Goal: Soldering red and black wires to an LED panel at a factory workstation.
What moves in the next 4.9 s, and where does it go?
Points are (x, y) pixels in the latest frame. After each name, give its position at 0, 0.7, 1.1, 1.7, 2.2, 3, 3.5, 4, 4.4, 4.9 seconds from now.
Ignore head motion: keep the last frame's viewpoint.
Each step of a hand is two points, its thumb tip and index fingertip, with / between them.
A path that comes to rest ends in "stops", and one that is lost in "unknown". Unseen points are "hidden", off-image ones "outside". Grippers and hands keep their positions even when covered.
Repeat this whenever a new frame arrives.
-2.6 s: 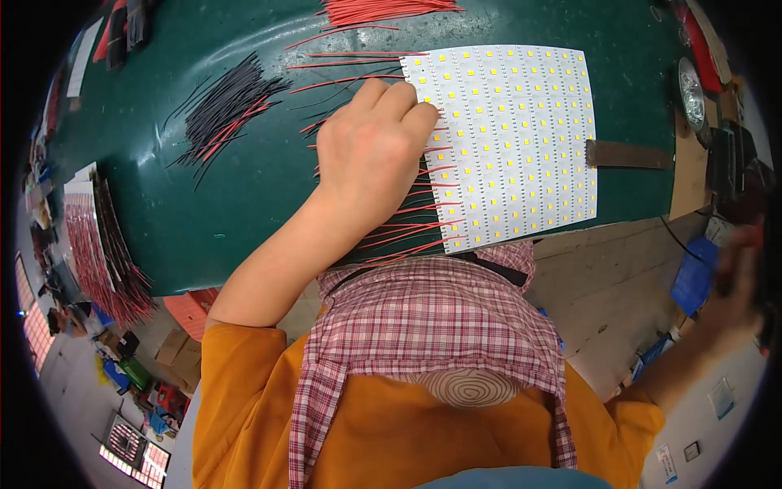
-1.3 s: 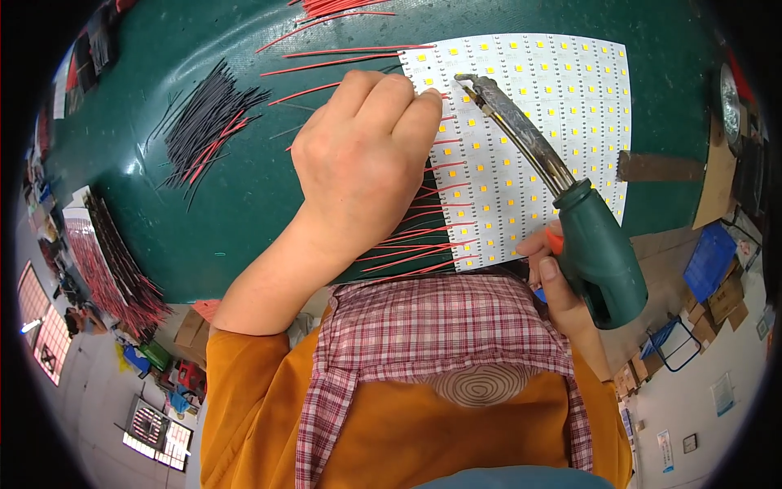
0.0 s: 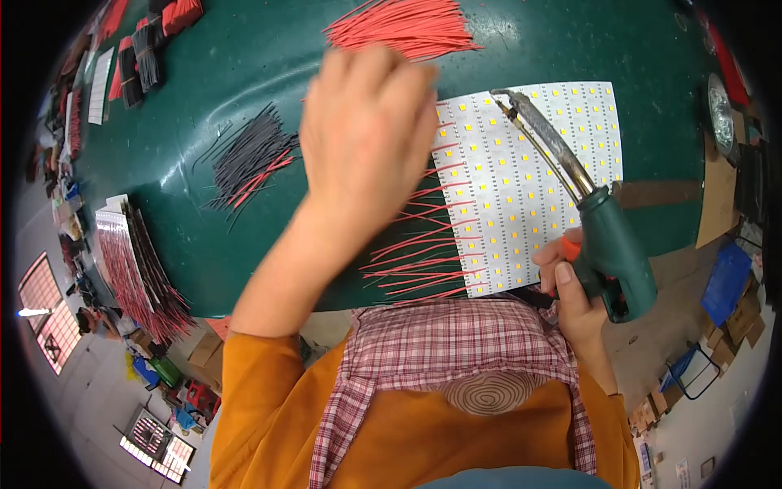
green soldering gun: (598, 205) (600, 211) (603, 208) (593, 214) (599, 225) (598, 227) (600, 227) (566, 274) (561, 287) (555, 289)
small bunch of black wires: hidden hidden hidden (255, 113) (235, 76) (215, 118) (171, 173) (453, 215) (472, 224) (474, 225)
left hand: (425, 100)/(429, 85) (376, 65)/(381, 65) (380, 21)/(380, 18) (249, 121)/(249, 105) (230, 91)/(226, 83) (205, 123)/(197, 122) (230, 162)/(230, 164) (409, 228)/(443, 215) (453, 233)/(464, 223) (453, 234)/(465, 223)
right hand: (556, 266)/(562, 227) (556, 273)/(563, 233) (553, 274)/(564, 230) (550, 273)/(562, 232) (555, 283)/(567, 243) (556, 282)/(568, 246) (559, 284)/(569, 248) (541, 316)/(538, 284) (530, 320)/(529, 310) (525, 319)/(537, 304)

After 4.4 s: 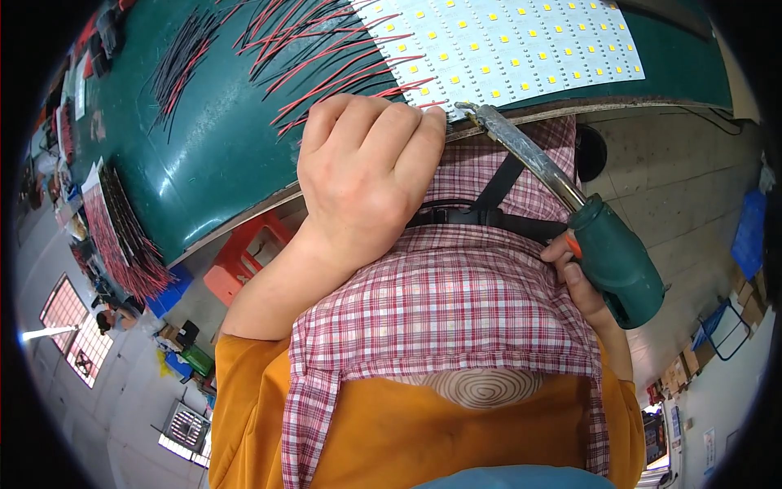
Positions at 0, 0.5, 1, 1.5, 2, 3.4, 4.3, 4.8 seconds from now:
green soldering gun: (590, 215) (583, 219) (594, 212) (588, 206) (595, 203) (585, 179) (593, 172) (575, 168)
small bunch of black wires: (446, 116) (449, 117) (439, 115) (440, 102) (442, 108) (421, 65) (411, 61) (410, 50)
left hand: (424, 133)/(434, 114) (424, 134)/(434, 114) (413, 133)/(423, 112) (410, 122)/(426, 102) (414, 128)/(424, 108) (386, 91)/(404, 66) (379, 85)/(394, 61) (379, 74)/(392, 52)
right hand: (553, 261)/(551, 248) (547, 260)/(562, 239) (554, 259)/(552, 250) (550, 255)/(545, 246) (554, 257)/(550, 247) (551, 245)/(543, 234) (550, 237)/(543, 230) (563, 232)/(542, 196)

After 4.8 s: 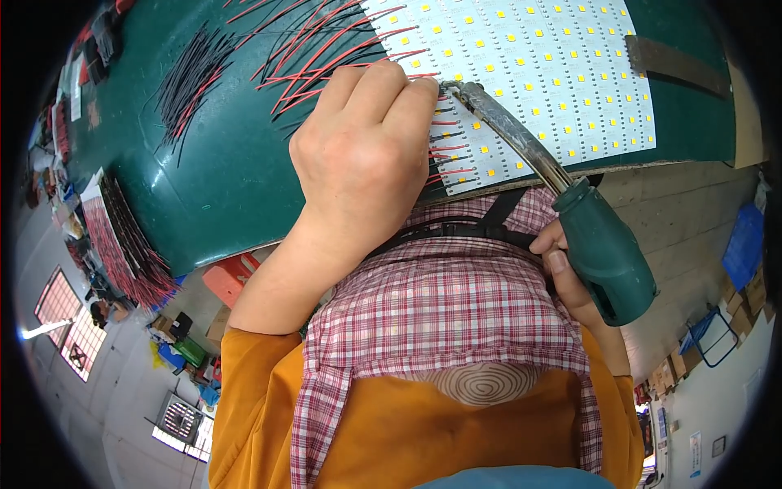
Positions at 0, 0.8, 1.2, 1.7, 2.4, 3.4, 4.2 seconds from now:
green soldering gun: (575, 199) (584, 189) (595, 190) (586, 178) (586, 179) (580, 170) (590, 158)
small bunch of black wires: (440, 87) (434, 71) (435, 74) (427, 58) (429, 62) (424, 51) (419, 36)
left hand: (408, 106)/(423, 88) (397, 85)/(421, 69) (399, 90)/(423, 75) (390, 78)/(410, 60) (394, 87)/(412, 69) (388, 79)/(407, 56) (387, 52)/(402, 38)
right hand: (561, 256)/(544, 222) (545, 253)/(539, 229) (546, 249)/(538, 235) (545, 244)/(543, 216) (546, 241)/(537, 231) (540, 235)/(537, 224) (547, 235)/(546, 199)

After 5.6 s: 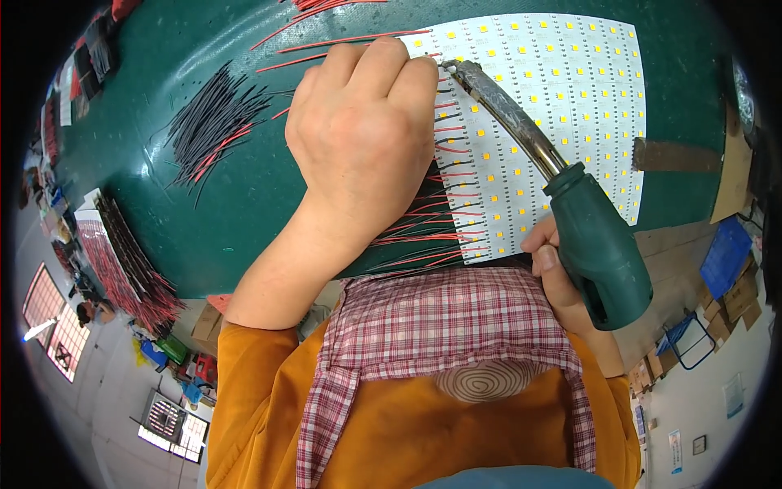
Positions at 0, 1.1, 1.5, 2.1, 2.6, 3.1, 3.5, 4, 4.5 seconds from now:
green soldering gun: (568, 185) (601, 162) (586, 145) (572, 161) (631, 162) (636, 155) (638, 174) (616, 181) (606, 179)
single black wire: hidden (215, 79) (423, 37) (432, 44) hidden hidden hidden hidden hidden
left hand: (413, 89)/(416, 80) (202, 84)/(202, 77) (386, 54)/(404, 43) (401, 60)/(417, 47) (401, 42)/(408, 36) (410, 181)/(423, 173) (437, 163)/(452, 160) (180, 101)/(176, 87) outside
right hand: (536, 249)/(532, 224) (557, 234)/(563, 188) (547, 229)/(553, 176) (534, 244)/(534, 221) (569, 247)/(577, 195) (581, 230)/(592, 183) (580, 237)/(593, 194) (570, 239)/(581, 204) (567, 229)/(576, 200)

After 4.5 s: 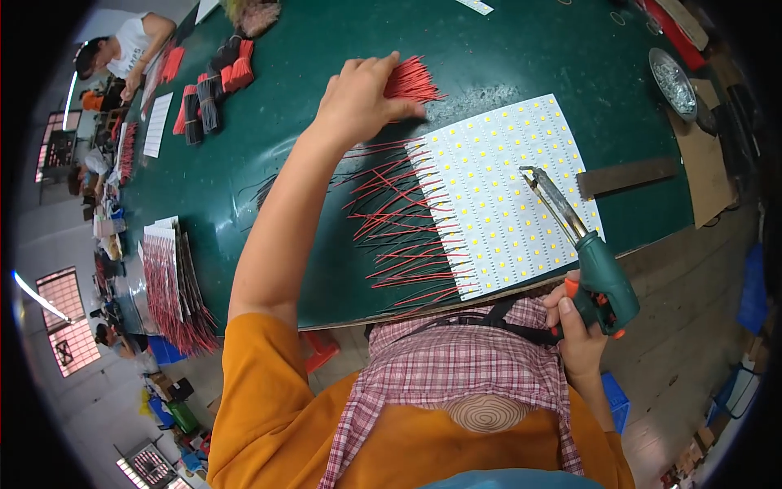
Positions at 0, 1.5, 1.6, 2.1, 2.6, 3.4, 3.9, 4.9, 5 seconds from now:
green soldering gun: (590, 246) (585, 240) (585, 242) (591, 246) (590, 277) (580, 320) (586, 321) (583, 313) (578, 311)
small bunch of red wires: hidden (377, 40) (379, 39) (355, 57) (414, 182) (483, 255) (484, 256) (480, 246) (481, 248)
left hand: (412, 97)/(393, 54) (367, 44)/(366, 38) (367, 44)/(363, 37) (377, 94)/(371, 92) (394, 175)/(413, 167) (469, 264)/(476, 254) (469, 264)/(475, 256) (461, 260)/(472, 245) (460, 259)/(471, 244)
right hand: (563, 299)/(568, 272) (559, 300)/(559, 278) (559, 302)/(560, 276) (560, 304)/(560, 284) (562, 333)/(566, 295) (550, 356)/(553, 350) (549, 359)/(548, 354) (551, 352)/(549, 350) (550, 351)/(547, 351)

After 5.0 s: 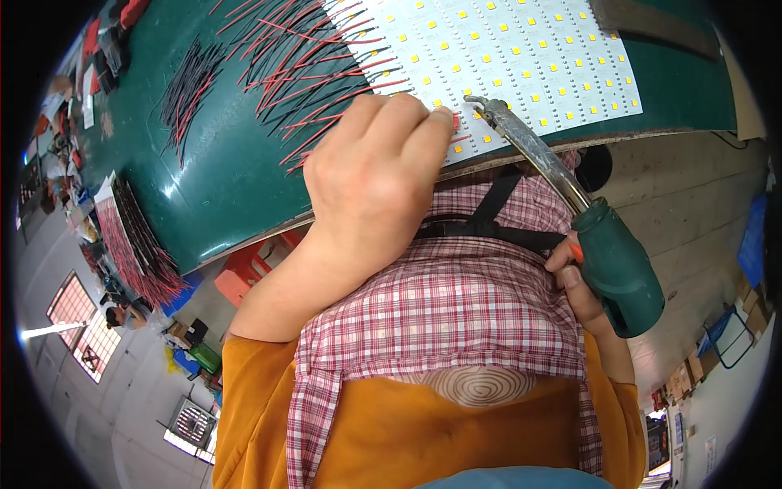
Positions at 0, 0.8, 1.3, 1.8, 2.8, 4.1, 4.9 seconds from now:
green soldering gun: (594, 218) (598, 214) (590, 200) (593, 200) (578, 191) (591, 175) (572, 164)
small bunch of red wires: (455, 121) (450, 103) (440, 84) (441, 87) (437, 72) (430, 64) (423, 49)
left hand: (425, 138)/(439, 116) (417, 123)/(439, 100) (408, 104)/(425, 86) (414, 111)/(426, 90) (405, 99)/(423, 78) (401, 91)/(415, 71) (393, 76)/(410, 53)
right hand: (556, 266)/(552, 265) (555, 266)/(554, 250) (553, 254)/(547, 251) (557, 256)/(556, 237) (559, 242)/(559, 218) (550, 241)/(553, 202) (550, 221)/(546, 213)

